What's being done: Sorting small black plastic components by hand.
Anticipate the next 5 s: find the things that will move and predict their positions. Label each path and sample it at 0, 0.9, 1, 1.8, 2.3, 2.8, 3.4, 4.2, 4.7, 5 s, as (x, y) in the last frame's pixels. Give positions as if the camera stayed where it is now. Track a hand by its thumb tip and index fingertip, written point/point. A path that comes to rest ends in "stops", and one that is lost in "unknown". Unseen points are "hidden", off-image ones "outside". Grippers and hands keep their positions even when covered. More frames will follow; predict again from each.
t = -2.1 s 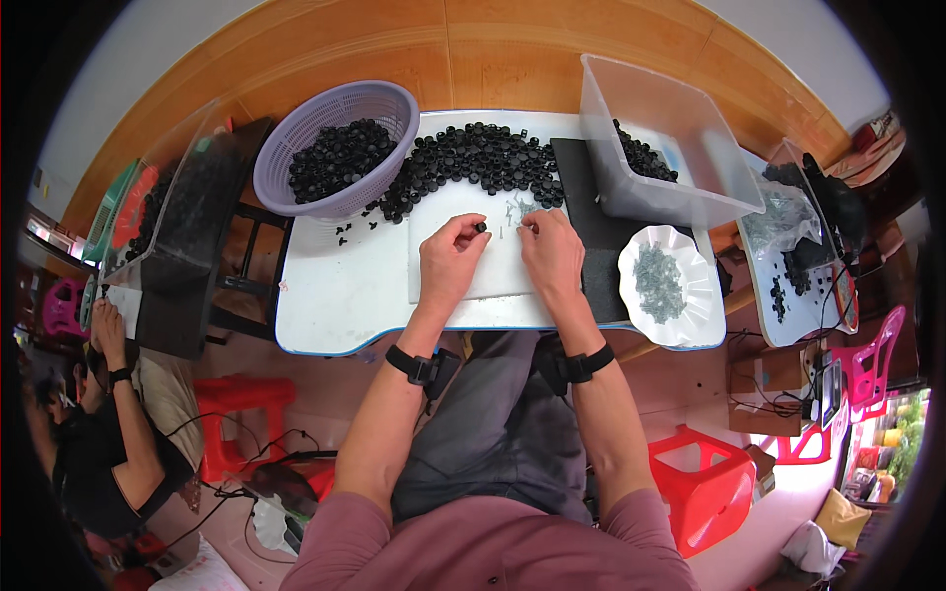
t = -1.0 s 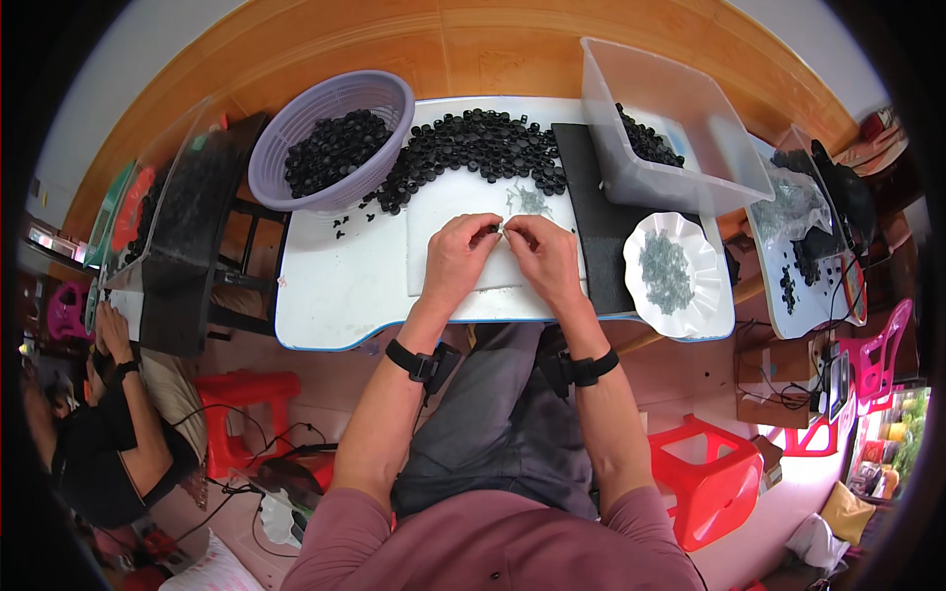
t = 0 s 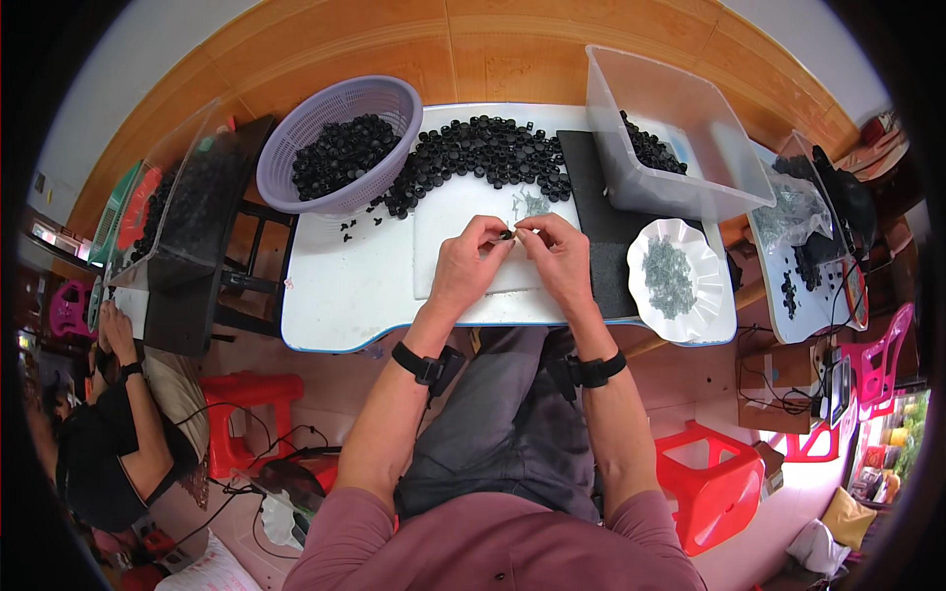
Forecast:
small black plastic insert: (507, 235) (511, 236) (511, 235) (527, 224) (525, 218) (527, 220) (528, 224) (510, 230) hidden hidden
round black plastic cap: hidden hidden hidden hidden (483, 177) (477, 190) (475, 190) (501, 229) stops
left hand: (511, 243)/(505, 230) (508, 245)/(506, 230) (508, 245)/(506, 230) (501, 234)/(496, 216) (482, 186)/(483, 174) (479, 213)/(472, 186) (477, 201)/(472, 190) (496, 240)/(498, 222) stops
right hand: (519, 234)/(519, 228) (520, 238)/(515, 230) (519, 238)/(515, 230) (524, 227)/(522, 218) (527, 223)/(529, 214) (529, 222)/(529, 212) (532, 223)/(533, 212) (516, 237)/(514, 224) stops

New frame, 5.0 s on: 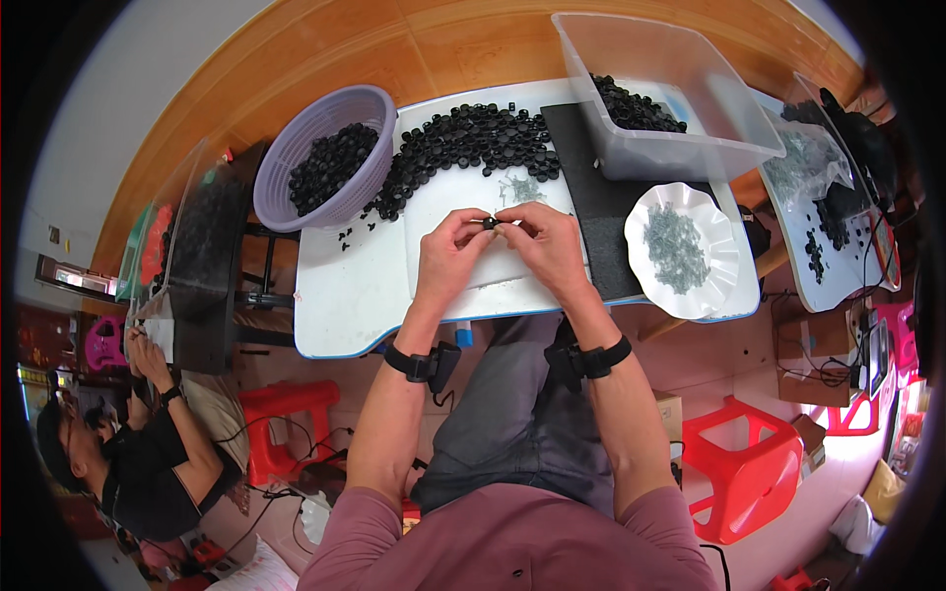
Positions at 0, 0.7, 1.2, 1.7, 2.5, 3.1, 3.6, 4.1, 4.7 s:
small black plastic insert: hidden hidden hidden hidden hidden hidden hidden (476, 168) (478, 188)
left hand: (491, 234)/(485, 215) (496, 236)/(489, 221) (492, 236)/(487, 222) (494, 236)/(487, 222) (488, 225)/(490, 216) (487, 226)/(488, 214) (377, 173)/(372, 158) (478, 176)/(476, 164) (478, 197)/(476, 188)
right hand: (504, 229)/(500, 215) (505, 226)/(500, 218) (506, 229)/(500, 221) (505, 230)/(500, 223) (507, 232)/(487, 215) (518, 217)/(512, 204) (520, 218)/(516, 210) (523, 215)/(519, 206) (499, 226)/(510, 211)

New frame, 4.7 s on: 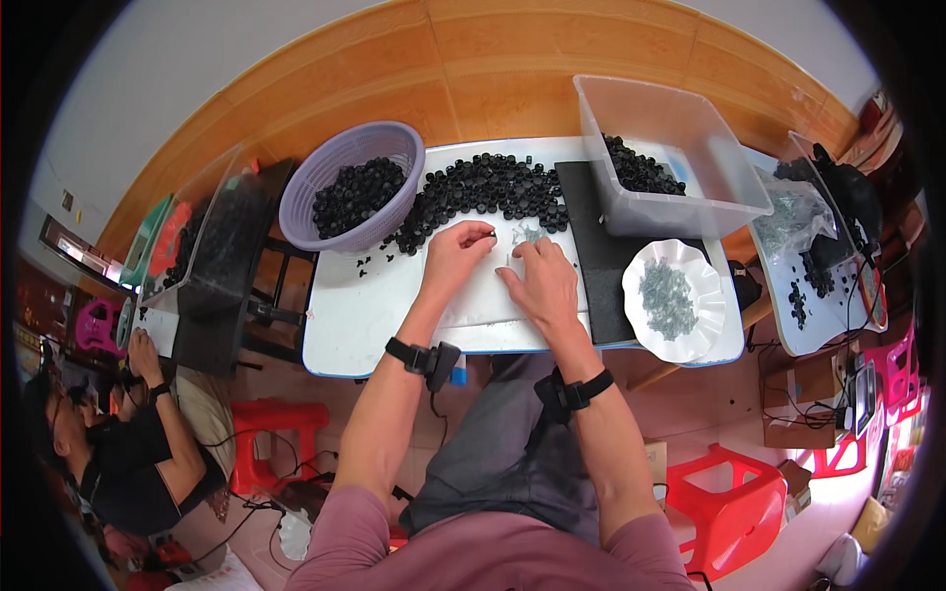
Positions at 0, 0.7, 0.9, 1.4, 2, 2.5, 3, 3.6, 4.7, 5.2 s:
small black plastic insert: (492, 233) (490, 254) (493, 256) (496, 261) (499, 264) (500, 264) (502, 266) (506, 266) (517, 256) (513, 257)
left hand: (491, 242)/(490, 234) (490, 262)/(490, 250) (492, 264)/(492, 252) (493, 268)/(496, 256) (495, 271)/(499, 259) (496, 271)/(498, 256) (500, 272)/(502, 259) (504, 276)/(503, 260) (418, 247)/(413, 237) (422, 244)/(416, 236)

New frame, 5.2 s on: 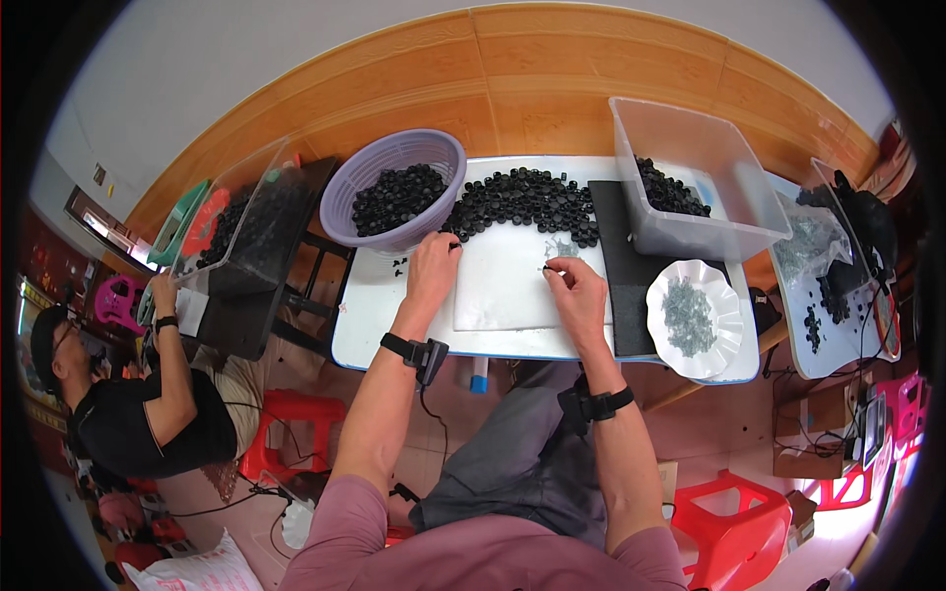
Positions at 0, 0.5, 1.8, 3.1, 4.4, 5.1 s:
round black plastic cap: (454, 245) (453, 251) (528, 279) stops

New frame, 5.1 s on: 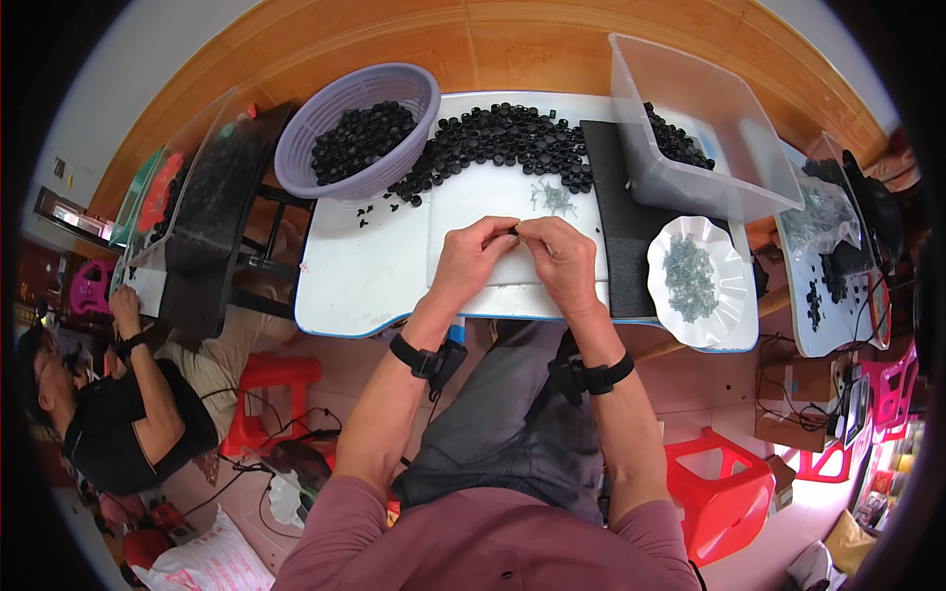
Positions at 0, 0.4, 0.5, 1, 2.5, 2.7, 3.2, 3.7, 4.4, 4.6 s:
round black plastic cap: (514, 230) (516, 230) (517, 230) hidden (504, 232) (506, 230) (514, 234) (517, 229) (496, 224) (494, 228)
right hand: (530, 234)/(522, 227) (531, 233)/(525, 225) (530, 233)/(525, 225) (525, 233)/(520, 221) (529, 226)/(529, 224) (531, 226)/(532, 222) (537, 227)/(538, 226) (538, 219)/(542, 218) (527, 229)/(532, 230) (524, 232)/(528, 232)

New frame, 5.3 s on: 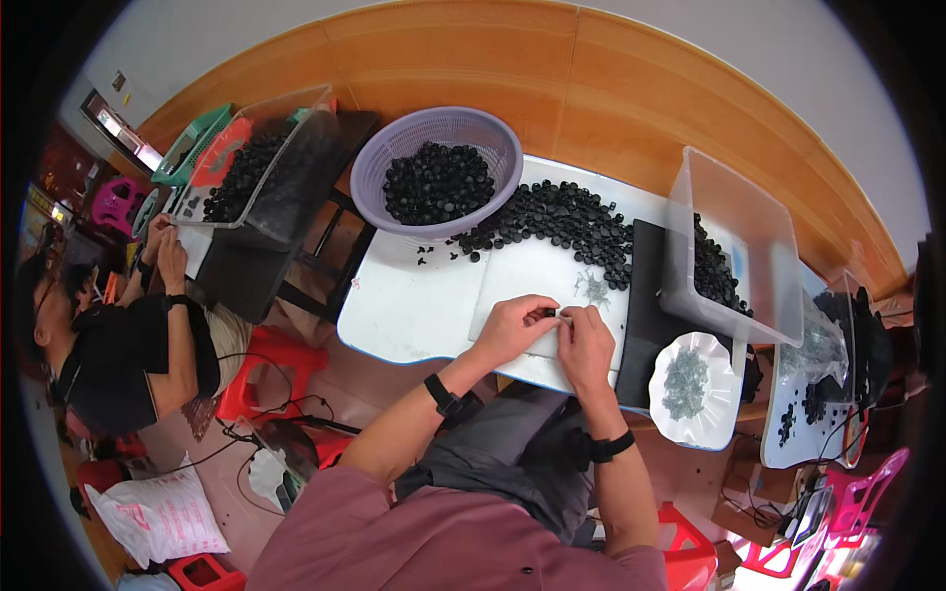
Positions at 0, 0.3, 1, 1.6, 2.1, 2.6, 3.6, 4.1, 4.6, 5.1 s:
small black plastic insert: hidden hidden (557, 242) (542, 263) (553, 296) (557, 301) (542, 279) (544, 283) (546, 291) (548, 294)
left hand: (553, 321)/(555, 306) (558, 334)/(562, 317) (556, 250)/(558, 234) (541, 270)/(542, 257) (552, 302)/(551, 289) (548, 306)/(548, 298) (541, 287)/(545, 272) (547, 290)/(549, 279) (548, 302)/(544, 291) (546, 302)/(545, 288)
right hand: (562, 322)/(565, 317) (571, 324)/(572, 319) (563, 324)/(566, 321) (563, 320)/(564, 319) (565, 320)/(569, 307) (558, 313)/(563, 301) (576, 293)/(586, 284) (577, 298)/(583, 291) (562, 297)/(561, 291) (559, 298)/(560, 291)

